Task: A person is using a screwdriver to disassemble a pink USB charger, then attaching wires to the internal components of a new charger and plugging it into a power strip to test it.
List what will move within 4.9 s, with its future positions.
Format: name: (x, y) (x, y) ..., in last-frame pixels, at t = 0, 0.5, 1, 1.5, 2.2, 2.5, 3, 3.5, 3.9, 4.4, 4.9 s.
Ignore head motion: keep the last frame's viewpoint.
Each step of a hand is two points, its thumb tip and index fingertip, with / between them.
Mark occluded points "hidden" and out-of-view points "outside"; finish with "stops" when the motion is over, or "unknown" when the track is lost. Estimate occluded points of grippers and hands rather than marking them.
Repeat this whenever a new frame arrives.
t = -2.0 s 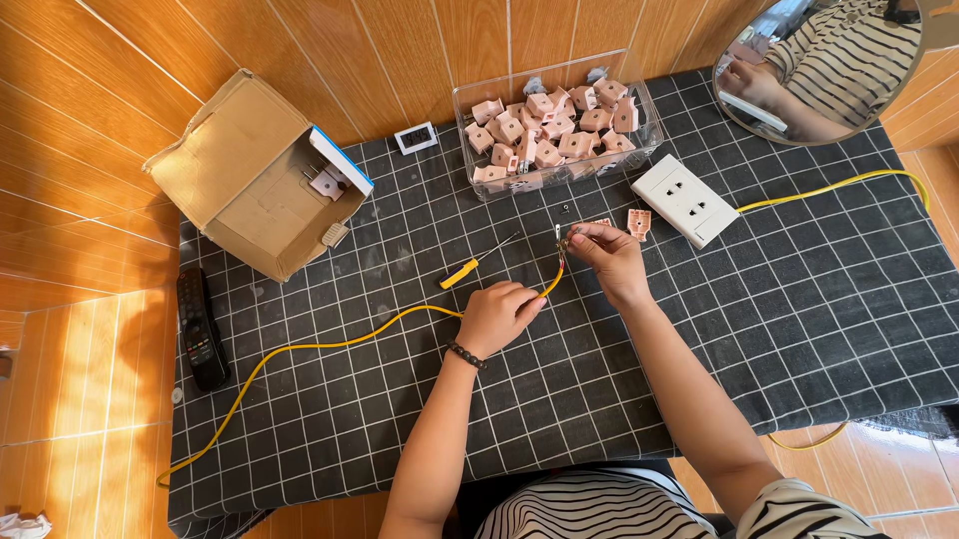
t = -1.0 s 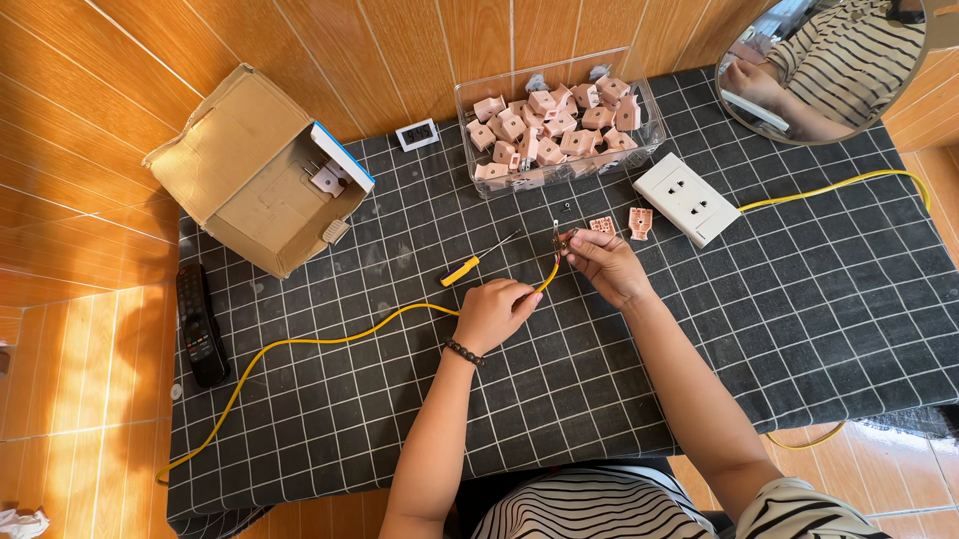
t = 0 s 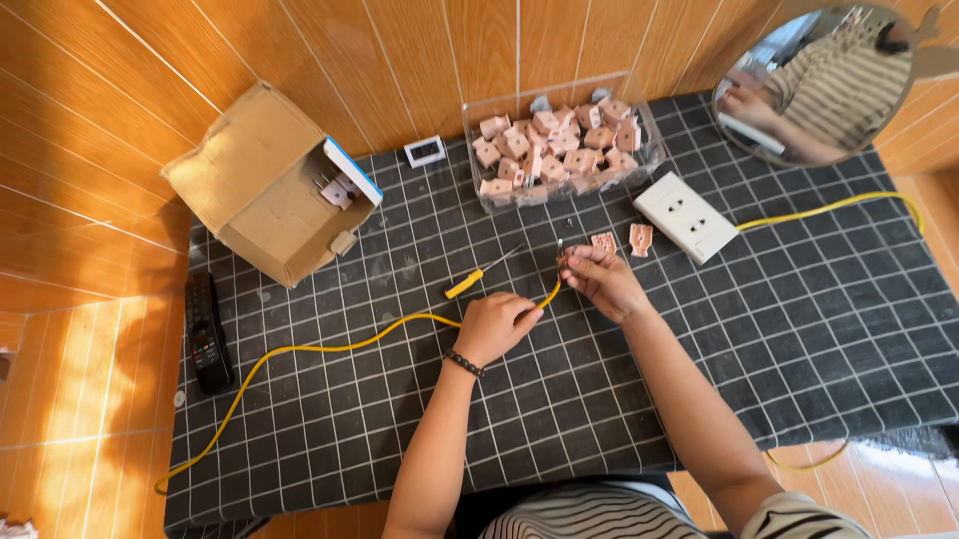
yellow-handled screwdriver: (477, 275) (477, 275) (479, 272) (509, 282) (505, 283) (504, 284) (505, 285) (505, 284) (507, 287) (508, 284) (485, 269)
left hand: (540, 308)/(535, 310) (536, 310)/(532, 308) (473, 279)/(477, 263) (509, 287)/(509, 276) (503, 286)/(505, 279) (503, 285)/(503, 280) (499, 282)/(503, 279) (497, 283)/(500, 269) (496, 283)/(499, 267) (505, 287)/(517, 283) (494, 282)/(498, 274)

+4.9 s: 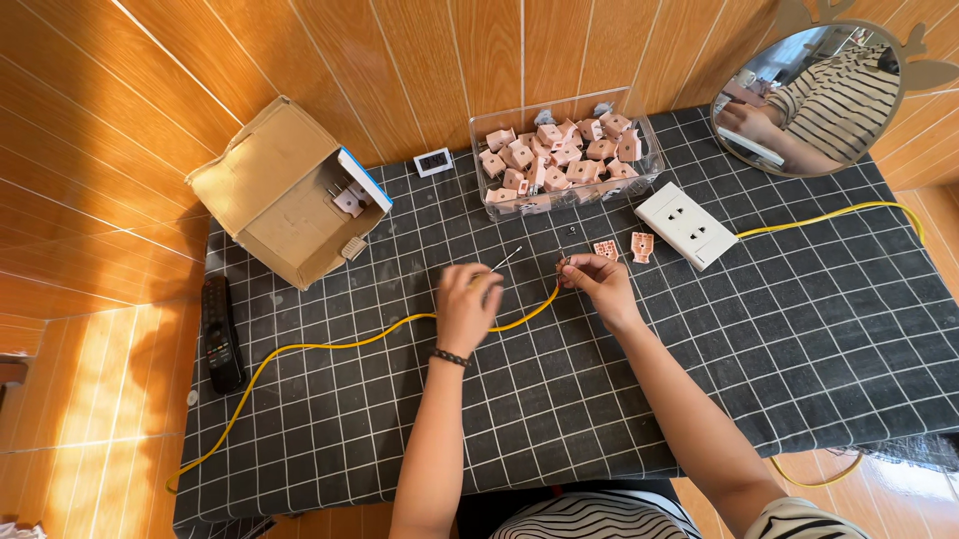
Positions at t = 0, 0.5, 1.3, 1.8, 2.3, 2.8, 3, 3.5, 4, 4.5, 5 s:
yellow cable with metal prongs: (370, 340) (372, 340) (377, 355) (376, 359) (374, 354) (374, 348) (373, 345) (369, 338) (374, 342) stops
pink plug casing half: (605, 250) (605, 253) (570, 263) (565, 262) (559, 267) (567, 268) stops
left hand: (496, 287)/(499, 279) (535, 307)/(536, 298) (545, 313)/(551, 310) (546, 313)/(546, 310) (544, 314)/(543, 309) (547, 315)/(549, 306) (547, 314)/(550, 303) (542, 310)/(548, 302) (549, 317)/(555, 309) (545, 317)/(562, 300) (548, 312)/(554, 299)
right hand: (563, 267)/(563, 262) (601, 248)/(611, 236) (559, 276)/(566, 258) (564, 268)/(552, 253) (555, 276)/(545, 259) (554, 266)/(550, 271) (556, 267)/(555, 281) (556, 270)/(558, 288) (555, 268)/(557, 291) (567, 258)/(556, 275) (565, 262)/(556, 263)

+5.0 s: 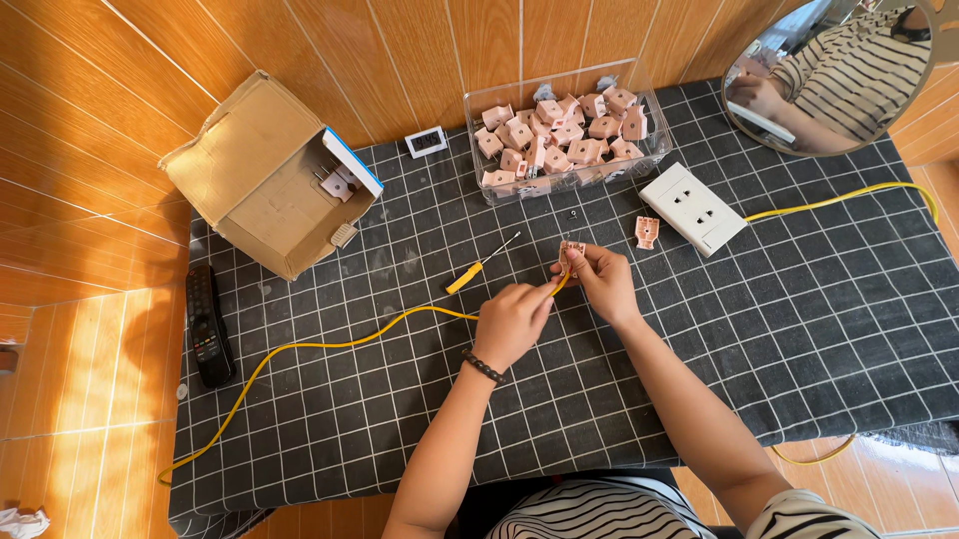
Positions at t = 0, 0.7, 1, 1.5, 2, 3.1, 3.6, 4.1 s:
pink plug casing half: (571, 253) (538, 283) (537, 286) (538, 287) hidden (547, 269) stops
pink plug casing half: (646, 231) (646, 231) (646, 231) (646, 231) (646, 231) (524, 254) (545, 270) (547, 268)
left hand: (550, 300)/(556, 286) (529, 275)/(535, 267) (528, 276)/(532, 270) (529, 276)/(533, 272) (555, 277)/(553, 267) (533, 270)/(524, 237) (547, 282)/(549, 259) (544, 288)/(548, 263)
right hand: (569, 247)/(558, 249) (531, 281)/(524, 283) (533, 282)/(522, 286) (529, 292)/(521, 289) (545, 273)/(538, 269) (533, 270)/(527, 269) (545, 265)/(534, 263) (549, 279)/(531, 260)

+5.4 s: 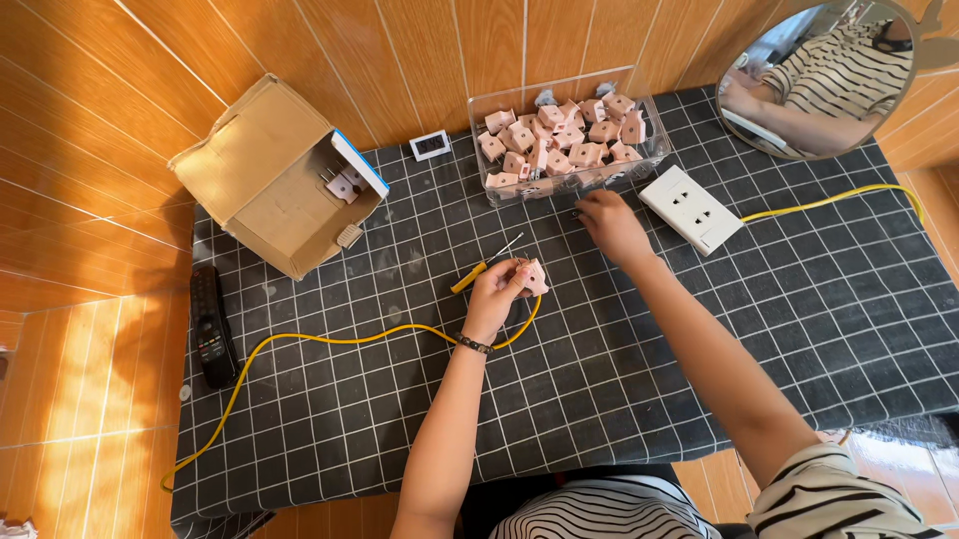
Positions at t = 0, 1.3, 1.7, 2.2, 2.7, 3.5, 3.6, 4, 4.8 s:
right hand: (580, 214)/(576, 205) (538, 276)/(541, 274) (535, 284)/(539, 283) (534, 276)/(545, 277) (531, 281)/(541, 256) (560, 258)/(561, 244) (559, 260)/(559, 251) (560, 258)/(563, 261) (539, 274)/(528, 278)

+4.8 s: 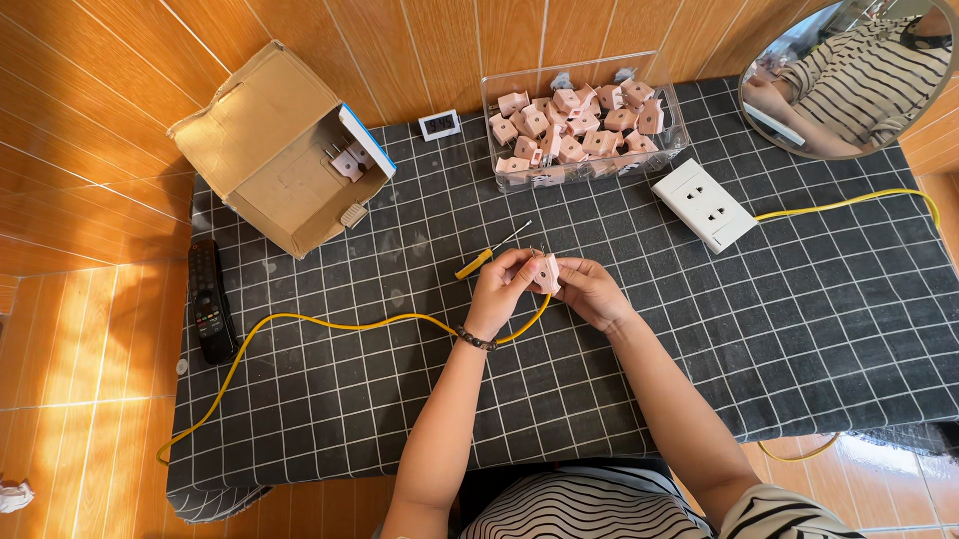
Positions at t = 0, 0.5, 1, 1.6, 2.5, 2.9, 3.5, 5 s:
yellow-handled screwdriver: (487, 253) (487, 253) (490, 246) (530, 266) (533, 260) (532, 262) stops
yellow cable with metal prongs: (363, 328) (363, 326) (385, 338) (386, 333) stops
pink plug casing half: (547, 274) (544, 266) (601, 228) (594, 227) (590, 233) stops
pink plug casing half: (550, 275) (541, 265) (598, 227) (590, 226) (583, 232) stops
left hand: (539, 261)/(545, 256) (536, 258)/(536, 251) (483, 252)/(485, 242) (533, 272)/(532, 260) (535, 264)/(534, 258) (528, 263)/(531, 257) (517, 256)/(518, 241) (511, 255)/(509, 244)
right hand: (549, 262)/(537, 265) (535, 280)/(535, 264) (592, 236)/(596, 235) (584, 236)/(587, 231) (577, 242)/(594, 232) stops

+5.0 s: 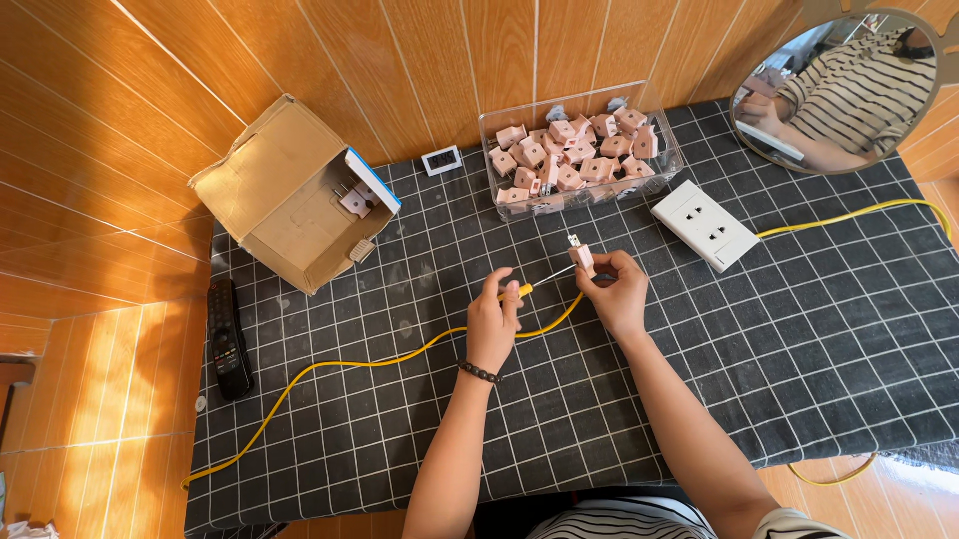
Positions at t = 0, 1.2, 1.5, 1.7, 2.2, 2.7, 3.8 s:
yellow-handled screwdriver: (526, 289) (540, 291) (525, 286) (532, 288) (531, 292) (533, 296) (474, 279)
left hand: (512, 284)/(510, 273) (547, 301)/(544, 291) (518, 287)/(522, 284) (527, 290)/(528, 287) (527, 289)/(536, 291) (525, 293)/(539, 292) (602, 343)/(604, 345)
right hand: (578, 270)/(592, 258) (581, 265)/(592, 256) (584, 255)/(588, 243) (584, 259)/(585, 250) (581, 265)/(594, 249) (575, 269)/(588, 250) (591, 261)/(588, 239)

